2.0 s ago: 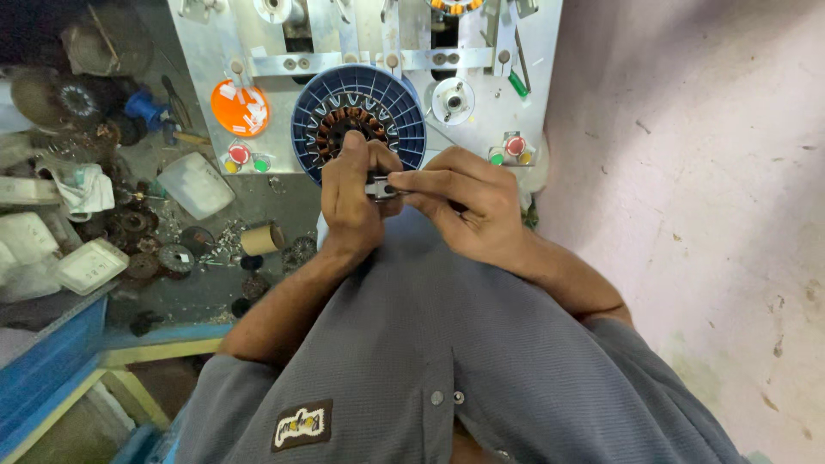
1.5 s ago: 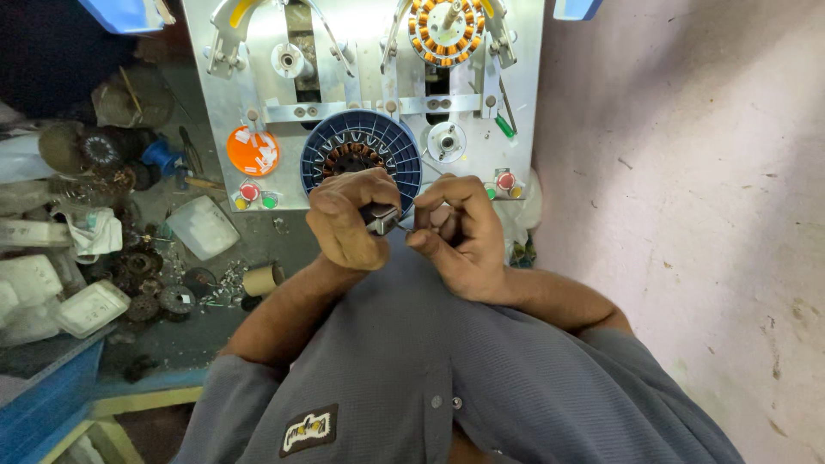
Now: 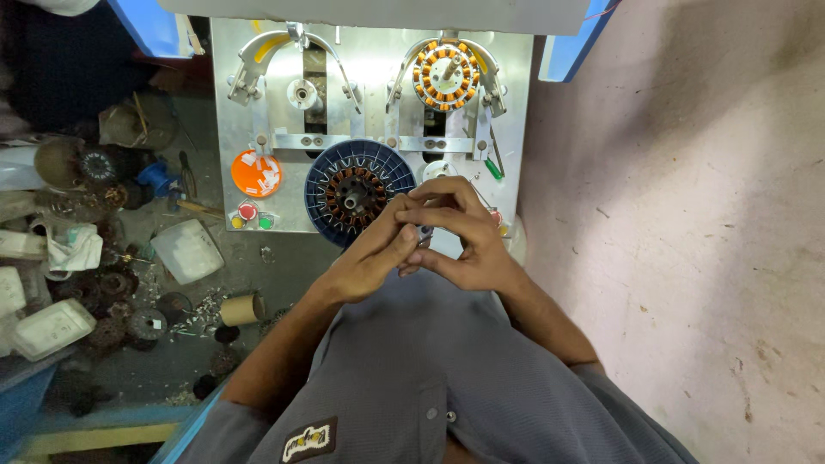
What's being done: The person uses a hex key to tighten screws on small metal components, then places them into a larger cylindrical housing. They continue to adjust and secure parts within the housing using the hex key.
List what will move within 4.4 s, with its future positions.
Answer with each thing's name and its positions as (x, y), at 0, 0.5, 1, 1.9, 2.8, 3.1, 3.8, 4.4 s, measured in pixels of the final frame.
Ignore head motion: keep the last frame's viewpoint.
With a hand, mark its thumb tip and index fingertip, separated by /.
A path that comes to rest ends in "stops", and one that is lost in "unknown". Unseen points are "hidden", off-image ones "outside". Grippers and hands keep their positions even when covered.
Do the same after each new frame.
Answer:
small metal clamp block: (423, 235) (443, 183) (440, 203) (435, 195) (441, 204) (480, 196) (402, 242) (385, 236)
copper-wound stator with dark core and shaft: (356, 196) (362, 191) (382, 194) (387, 202) (382, 205) (379, 196) (356, 186) (356, 186)
left hand: (409, 225)/(431, 213) (378, 235)/(367, 172) (382, 198)/(388, 173) (381, 153)/(398, 171) (382, 172)/(393, 178) (389, 196)/(387, 177) (424, 253)/(415, 232) (377, 206)/(386, 220)
right hand: (411, 256)/(407, 217) (438, 202)/(447, 164) (442, 216)/(453, 189) (436, 199)/(444, 189) (442, 215)/(452, 190) (476, 205)/(488, 177) (422, 261)/(434, 225) (477, 199)/(483, 192)

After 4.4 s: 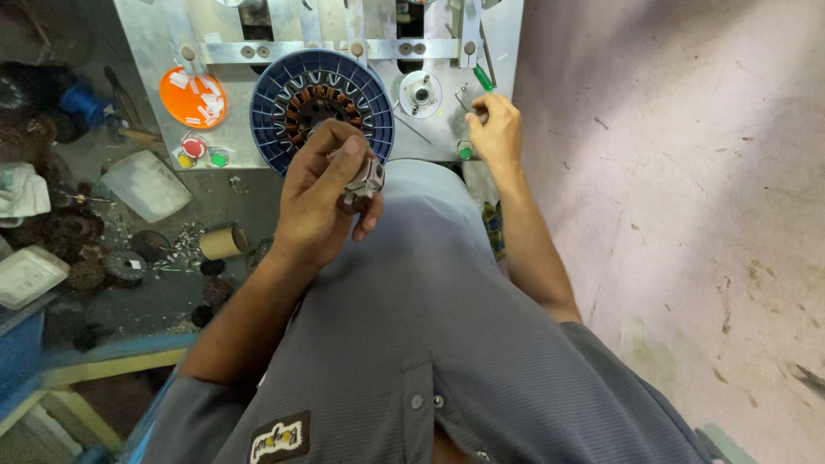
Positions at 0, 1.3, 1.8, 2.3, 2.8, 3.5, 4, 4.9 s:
small metal clamp block: (365, 179) (361, 148) (359, 153) (375, 154) (366, 160) (357, 172) (377, 146) (350, 179)
long hex key: (464, 103) (398, 140) (389, 158) (403, 167) (394, 179) (398, 186) (402, 179) (376, 204)
left hand: (350, 142)/(364, 159) (327, 108)/(348, 132) (319, 115)/(370, 119) (336, 124)/(344, 136) (357, 185)/(354, 143) (397, 183)/(357, 146) (374, 146)/(395, 124) (307, 161)/(352, 154)
right hand: (470, 113)/(476, 104) (429, 157)/(415, 130) (427, 170)/(410, 144) (436, 181)/(421, 153) (414, 183)/(404, 157) (425, 192)/(407, 158) (427, 183)/(412, 148) (398, 203)/(381, 176)

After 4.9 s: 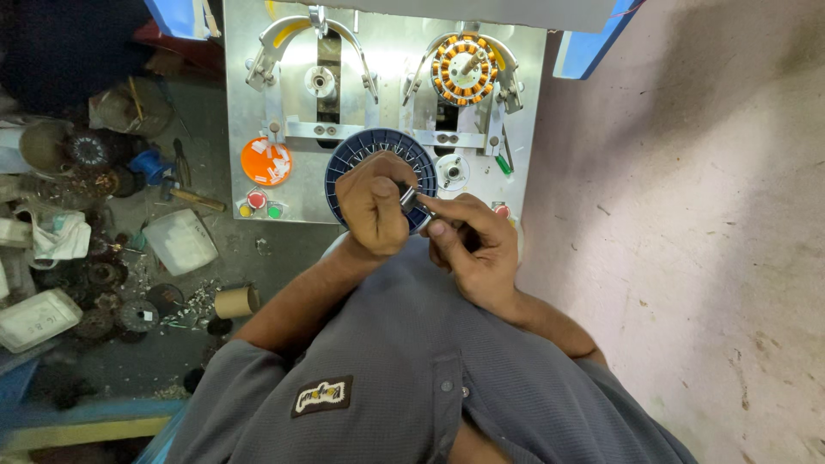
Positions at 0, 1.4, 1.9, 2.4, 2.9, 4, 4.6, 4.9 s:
small metal clamp block: (407, 198) (462, 197) (466, 214) (470, 212) (472, 218) (477, 222) (480, 210) (474, 201)
long hex key: (429, 213) (495, 196) (527, 225) (536, 213) (511, 219) (536, 216) (539, 192) (516, 175)
left hand: (385, 177)/(407, 185) (447, 185)/(466, 197) (460, 200)/(471, 215) (458, 198)/(476, 215) (462, 208)/(477, 218) (463, 214)/(488, 224) (468, 195)/(482, 214) (473, 185)/(471, 207)
right hand: (436, 227)/(427, 204) (494, 205)/(489, 189) (545, 213)/(559, 206) (543, 215)/(561, 207) (529, 219)/(536, 209) (524, 217)/(538, 213) (524, 195)/(538, 186) (508, 178)/(507, 177)

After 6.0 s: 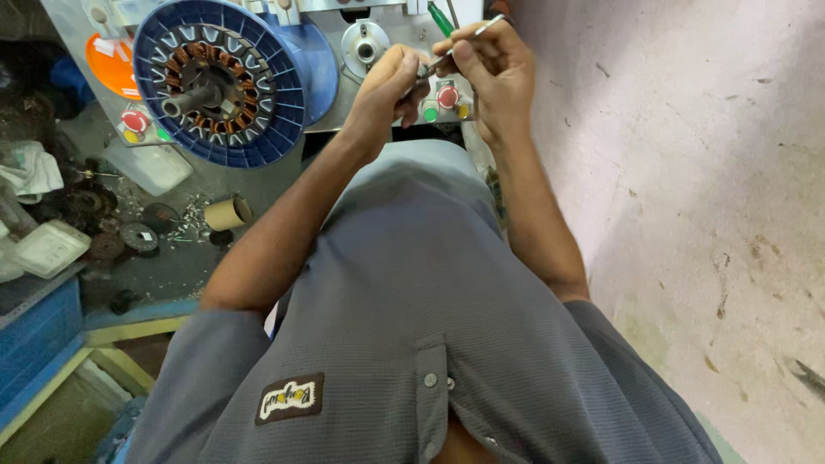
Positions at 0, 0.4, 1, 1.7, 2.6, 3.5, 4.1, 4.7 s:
small metal clamp block: (420, 73) (428, 130) (421, 155) (422, 179) (433, 198) (432, 178) (434, 184) (440, 205)
long hex key: (465, 41) (511, 100) (517, 115) (527, 147) (548, 211) (561, 152) (547, 219) (527, 270)
left hand: (410, 52)/(421, 73) (417, 137)/(434, 126) (422, 174)/(437, 151) (408, 198)/(444, 167) (408, 231)/(452, 183) (428, 230)/(453, 163) (430, 221)/(453, 178) (418, 244)/(457, 196)
right hand: (458, 45)/(459, 38) (490, 112)/(495, 97) (502, 132)/(503, 117) (509, 162)/(510, 139) (528, 210)/(546, 195) (562, 151)/(562, 140) (515, 210)/(540, 194) (493, 260)/(508, 250)

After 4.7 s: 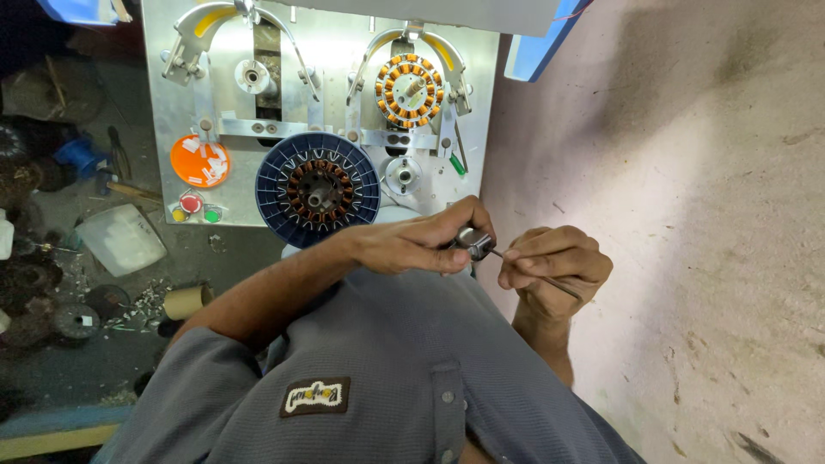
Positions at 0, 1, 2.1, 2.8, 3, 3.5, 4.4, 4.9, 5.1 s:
small metal clamp block: (474, 242) (471, 242) (440, 210) (484, 182) (458, 183) (444, 209) (418, 177) stops
long hex key: (541, 276) (539, 273) (489, 240) (528, 215) (507, 213) (470, 261) (477, 194) stops
copper-wound stator with dark core and shaft: (318, 191) (318, 191) (318, 191) (365, 175) (380, 175) (383, 190) (369, 183) (365, 185) (362, 185)
left hand: (467, 260)/(479, 244) (454, 249)/(480, 244) (431, 186)/(444, 207) (388, 198)/(382, 140) (399, 189)/(406, 154) (394, 195)/(407, 148) (374, 138)/(367, 132) (371, 139)/(363, 130) (371, 139)/(370, 127)
right hand: (516, 273)/(529, 261) (524, 265)/(521, 264) (441, 223)/(447, 187) (504, 192)/(489, 170) (470, 187)/(467, 171) (437, 218)/(452, 193) (420, 175)/(422, 164) (416, 178)/(417, 166) (414, 179)/(417, 169)

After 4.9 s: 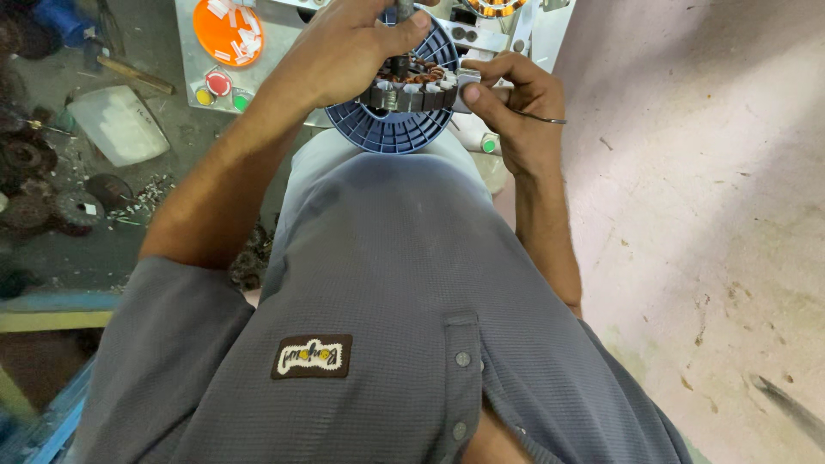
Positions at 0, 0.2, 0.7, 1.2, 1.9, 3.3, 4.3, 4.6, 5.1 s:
small metal clamp block: (468, 88) (464, 88) (456, 83) (457, 83) (421, 102) (398, 81) (417, 77) (421, 84) (421, 83)
long hex key: (538, 119) (535, 117) (529, 110) (509, 114) (490, 160) (432, 89) (445, 80) (447, 86) (448, 86)
copper-wound stator with dark core and shaft: (406, 88) (403, 88) (396, 82) (384, 78) (385, 62) stops
left hand: (421, 22)/(410, 9) (422, 23)/(420, 5) (415, 22)/outside (396, 76)/(413, 9) (422, 35)/(435, 76) outside/(409, 69) (404, 0)/(425, 67) (416, 1)/(433, 69) outside/(436, 69)
right hand: (469, 88)/(473, 71) (466, 89)/(472, 75) (458, 92)/(462, 71) (460, 98)/(465, 64) (420, 128)/(435, 66) (447, 96)/(437, 72) (457, 106)/(452, 67) (467, 104)/(458, 78) (467, 106)/(458, 80)

